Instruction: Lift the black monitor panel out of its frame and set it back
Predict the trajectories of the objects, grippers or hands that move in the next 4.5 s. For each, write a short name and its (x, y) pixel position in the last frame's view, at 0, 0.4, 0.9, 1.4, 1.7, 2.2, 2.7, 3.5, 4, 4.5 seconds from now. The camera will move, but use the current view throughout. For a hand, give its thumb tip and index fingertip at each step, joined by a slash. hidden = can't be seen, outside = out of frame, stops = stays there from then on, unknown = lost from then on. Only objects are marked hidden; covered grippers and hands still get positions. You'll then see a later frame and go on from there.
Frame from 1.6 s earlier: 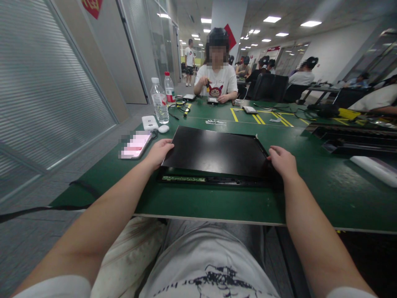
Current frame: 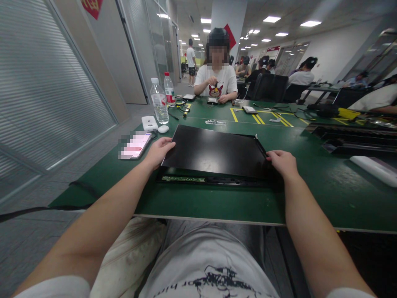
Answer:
left hand: (178, 144)/(174, 141) (177, 151)/(173, 147) (176, 154)/(174, 153) (176, 154)/(175, 151) (177, 153)/(175, 152) (177, 154)/(174, 145) (179, 169)/(181, 156) (176, 174)/(183, 158) (176, 173)/(183, 159) (180, 167)/(182, 155)

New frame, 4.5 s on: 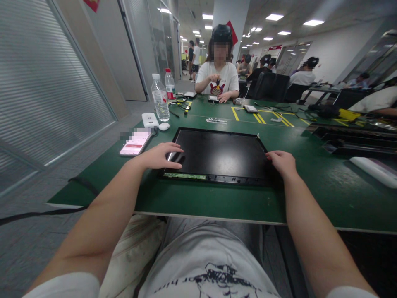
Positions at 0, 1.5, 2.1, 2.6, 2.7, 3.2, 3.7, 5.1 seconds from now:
left hand: (181, 165)/(183, 153) (179, 162)/(178, 146) (178, 171)/(183, 151) (179, 155)/(180, 149) (176, 155)/(181, 149) (172, 154)/(180, 148) (169, 149)/(170, 143) (171, 145)/(171, 138)

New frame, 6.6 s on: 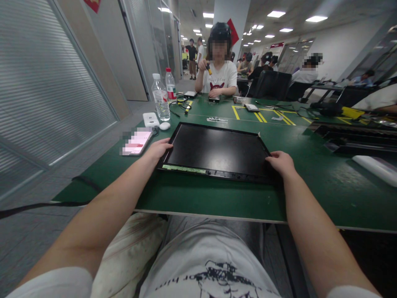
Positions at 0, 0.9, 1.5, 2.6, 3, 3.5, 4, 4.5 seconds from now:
left hand: (173, 148)/(172, 138) (174, 147)/(171, 138) (175, 149)/(173, 140) (181, 148)/(175, 136) (182, 150)/(180, 140) (182, 149)/(180, 140) (182, 148)/(180, 138) (181, 142)/(179, 128)

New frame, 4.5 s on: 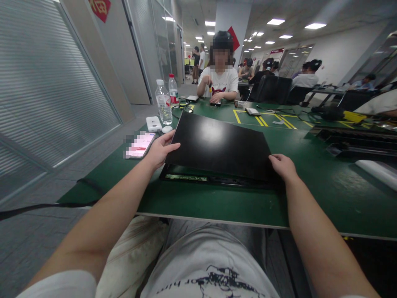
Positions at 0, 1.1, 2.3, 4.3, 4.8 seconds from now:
black monitor panel: (221, 146) (222, 142) (301, 140) hidden hidden
left hand: (183, 146)/(182, 132) (173, 140)/(173, 129) (169, 135)/(173, 140) (183, 149)/(180, 146) (183, 149)/(180, 147)
right hand: (269, 157)/(269, 157) (274, 149)/(264, 151) (304, 153)/(319, 153) unknown

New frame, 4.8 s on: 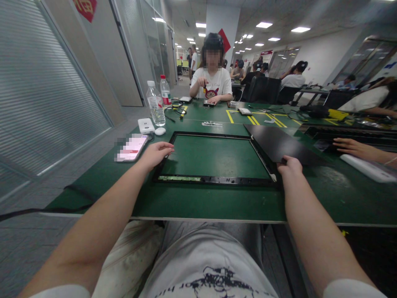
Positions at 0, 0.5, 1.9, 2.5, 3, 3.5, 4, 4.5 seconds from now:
black monitor panel: hidden (281, 137) (216, 139) (205, 141) (206, 142) (207, 142) (209, 143) (211, 144)
left hand: (177, 151)/(173, 148) (175, 150)/(172, 147) (155, 134)/(156, 131) (154, 136)/(154, 129) (160, 141)/(162, 131) (161, 140)/(162, 134) (163, 142)/(166, 134) (166, 145)/(168, 137)

